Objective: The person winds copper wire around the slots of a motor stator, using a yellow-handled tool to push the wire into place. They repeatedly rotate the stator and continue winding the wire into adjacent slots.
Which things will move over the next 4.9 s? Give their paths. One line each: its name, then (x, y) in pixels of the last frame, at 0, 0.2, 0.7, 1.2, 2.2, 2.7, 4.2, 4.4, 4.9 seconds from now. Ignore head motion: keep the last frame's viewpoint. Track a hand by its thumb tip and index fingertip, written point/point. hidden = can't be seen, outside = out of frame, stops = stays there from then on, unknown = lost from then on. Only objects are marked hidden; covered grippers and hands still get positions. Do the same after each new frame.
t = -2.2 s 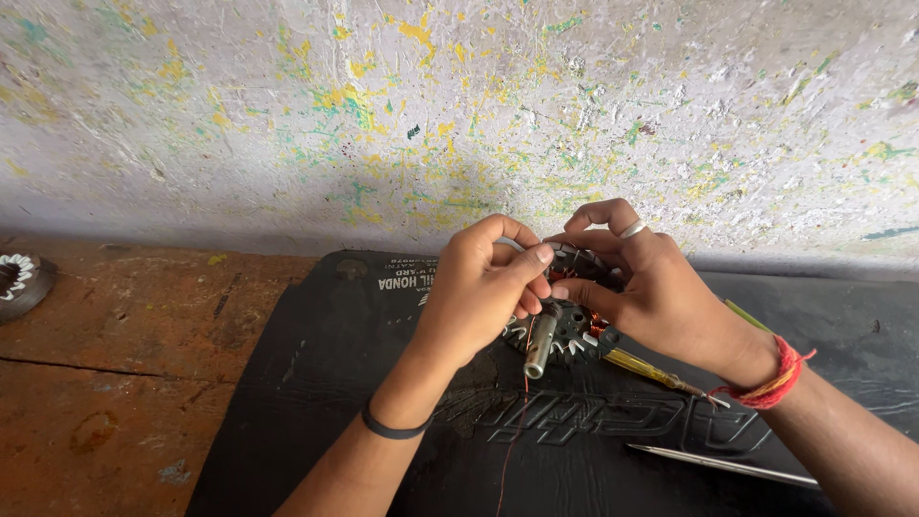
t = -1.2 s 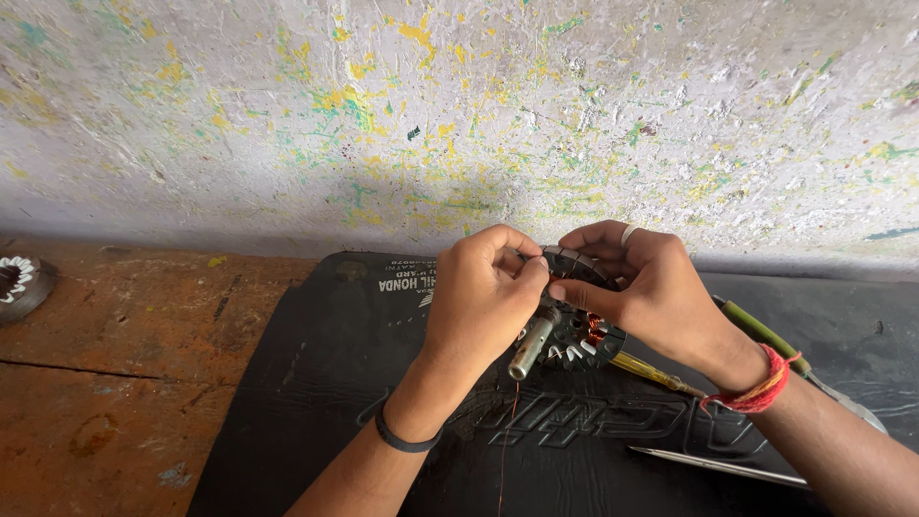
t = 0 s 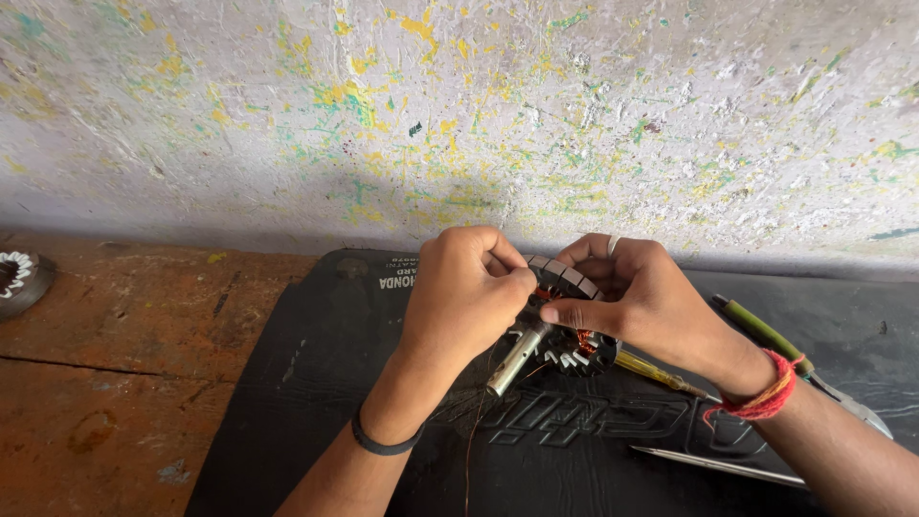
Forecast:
small yellow-handled screwdriver: (665, 378) (665, 378) (665, 378) (665, 378) (665, 378) (665, 378) (658, 242) (621, 244) (628, 240)
thin copper wire: (477, 419) (474, 420) (487, 422) (500, 424) (478, 431) (532, 396) stops
left hand: (519, 271)/(519, 274) (519, 269)/(521, 275) (532, 287)/(522, 287) (519, 326)/(513, 322) (517, 332)/(538, 332) (562, 273)/(546, 227) (565, 286)/(546, 270) stops
right hand: (553, 315)/(552, 282) (553, 314)/(560, 286) (547, 316)/(547, 283) (543, 323)/(551, 285) (568, 296)/(561, 270) (568, 303)/(560, 275) (646, 258)/(675, 219) (601, 258)/(639, 220) (602, 255)/(645, 221)

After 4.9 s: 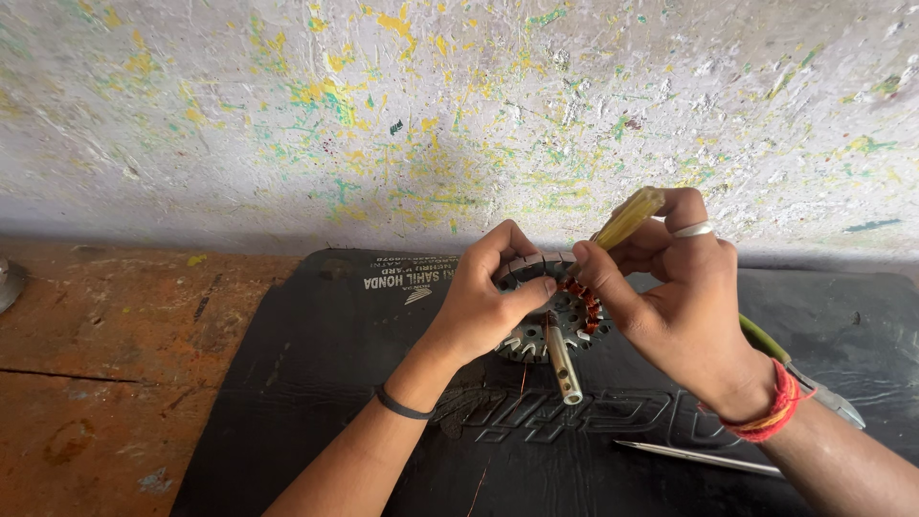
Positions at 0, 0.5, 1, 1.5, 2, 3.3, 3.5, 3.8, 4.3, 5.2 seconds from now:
round motor stator with shaft: (549, 309) (545, 306) (547, 311) (511, 340) (516, 340) (546, 318) (550, 292) (543, 273) (543, 273) (538, 265)
small yellow-handled screwdriver: (609, 237) (619, 288) (652, 235) (621, 262) (608, 275) (646, 378) stops
left hand: (551, 285)/(530, 270) (551, 280)/(525, 265) (540, 286)/(539, 262) (487, 300)/(521, 284) (492, 316)/(525, 291) (539, 260)/(541, 257) (541, 260)/(541, 252) (535, 246)/(530, 241) (542, 245)/(536, 234) (533, 257)/(544, 207)
right hand: (585, 252)/(626, 218) (581, 278)/(605, 262) (624, 230)/(624, 227) (602, 270)/(608, 253) (567, 298)/(576, 279) (591, 301)/(573, 277) (582, 295)/(571, 266) (582, 279)/(584, 235) (573, 303)/(534, 273) (568, 324)/(568, 318)

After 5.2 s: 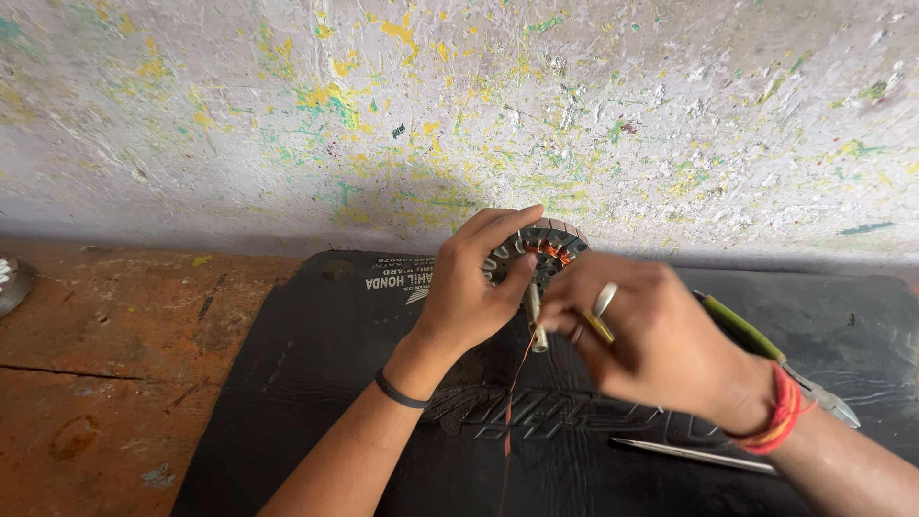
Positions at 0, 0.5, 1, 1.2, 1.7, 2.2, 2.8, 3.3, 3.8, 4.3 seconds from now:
round motor stator with shaft: (534, 264) (553, 285) (558, 287) (558, 287) (559, 307) (542, 279) (534, 268) (532, 267) stops
thin copper wire: (514, 382) (590, 371) (600, 370) (596, 367) (630, 357) (600, 396) (599, 401) (538, 375) (492, 356) (482, 383)
left hand: (530, 256)/(540, 208) (560, 291)/(575, 250) (567, 293)/(578, 263) (569, 295)/(581, 269) (563, 323)/(558, 287) (548, 287)/(549, 244) (532, 281)/(523, 244) (535, 269)/(529, 209) (499, 265)/(524, 211) (532, 251)/(527, 223)
right hand: (562, 321)/(562, 315) (602, 223)/(608, 219) (606, 217)/(607, 216) (611, 216)/(613, 213) (606, 234)/(608, 231) (548, 291)/(553, 270) (553, 296)/(545, 278) (535, 422)/(515, 406) outside (603, 385)/(656, 372)

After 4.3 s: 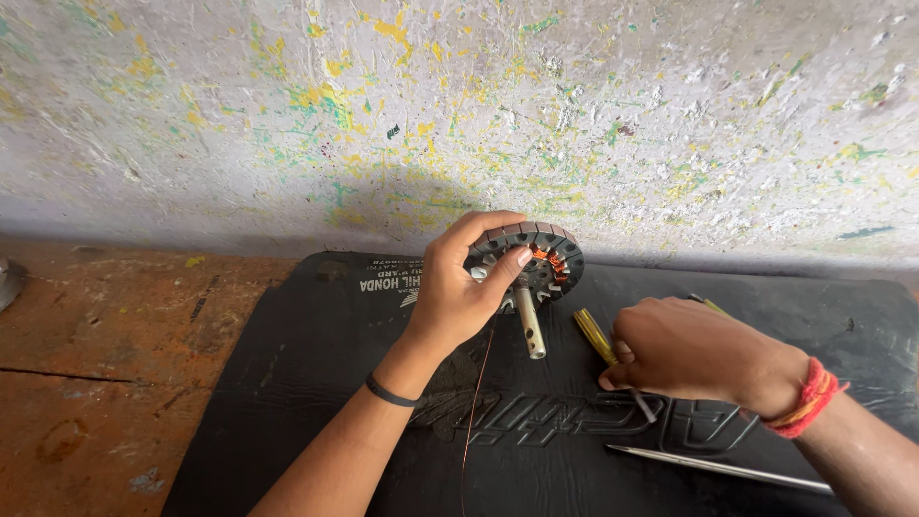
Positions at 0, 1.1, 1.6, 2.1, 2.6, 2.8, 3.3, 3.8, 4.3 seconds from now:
round motor stator with shaft: (523, 267) (503, 269) (512, 266) (523, 271) (525, 278) (524, 281) (530, 288) (531, 285) (536, 269)
thin copper wire: (478, 385) (476, 378) (523, 364) (524, 362) (527, 372) (527, 369) (542, 400) (560, 412) (554, 397)
left hand: (528, 252)/(523, 224) (485, 246)/(504, 219) (523, 259)/(508, 224) (537, 270)/(530, 237) (522, 280)/(537, 244) (526, 281)/(538, 248) (532, 296)/(549, 252) (533, 292)/(539, 262) (528, 253)/(534, 206)
right hand: (599, 386)/(652, 373) (516, 291)/(488, 266) (544, 255)/(531, 244) (548, 222)/(547, 213) (544, 217)/(540, 217) (543, 223)/(550, 214) (534, 302)/(531, 278) (547, 315)/(545, 295) (545, 318)/(544, 305)

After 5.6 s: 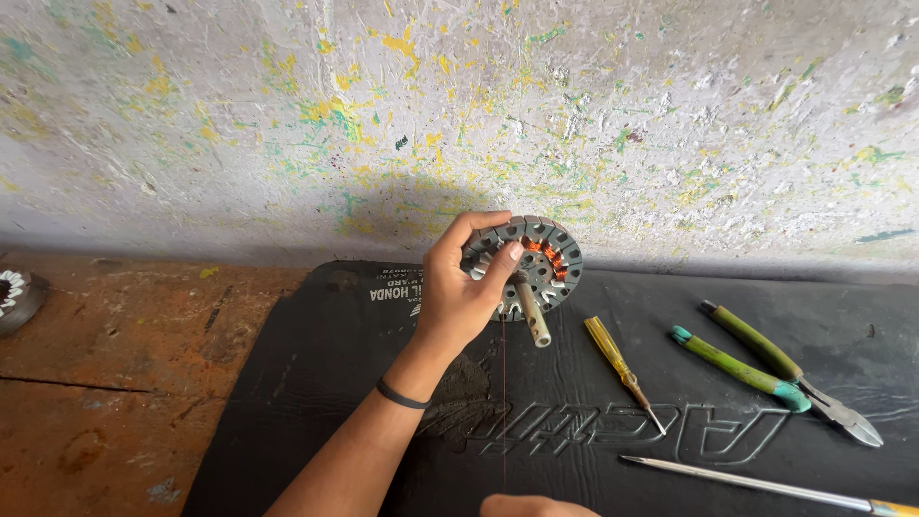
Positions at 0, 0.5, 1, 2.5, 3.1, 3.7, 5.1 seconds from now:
round motor stator with shaft: (523, 269) (535, 273) (547, 278) (532, 272) (537, 279) (545, 282) (544, 287)
thin copper wire: hidden (520, 480) (535, 474) (565, 432) (578, 444) (648, 408) (618, 458)
left hand: (520, 246)/(513, 219) (522, 259)/(537, 232) (535, 263)/(555, 241) (529, 257)/(527, 232) (547, 270)/(529, 239) (553, 281)/(542, 251) (554, 292)/(529, 260)

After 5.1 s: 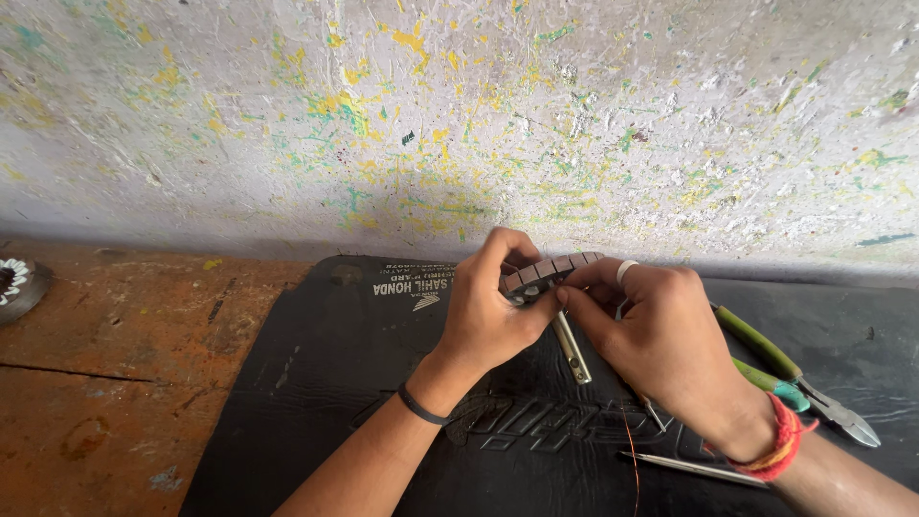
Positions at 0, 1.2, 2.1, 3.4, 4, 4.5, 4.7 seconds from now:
round motor stator with shaft: (554, 283) (538, 268) (545, 278) (562, 301) (556, 299) (540, 305) (535, 314)
small yellow-handled screwdriver: (646, 405) (646, 405) (651, 274) (642, 253) (692, 207) (626, 252) (598, 264)
thin copper wire: (632, 452) (504, 395) (491, 386) stops
left hand: (564, 288)/(541, 255) (543, 267)/(535, 222) (540, 254)/(541, 252) (571, 284)/(574, 269) (563, 284)/(556, 271) (519, 264)/(520, 238) (542, 265)/(533, 242)
right hand: (569, 294)/(571, 281) outside (643, 295)/(659, 292) (601, 262)/(620, 252) (666, 210)/(649, 221) (598, 262)/(598, 265) (576, 288)/(580, 289)

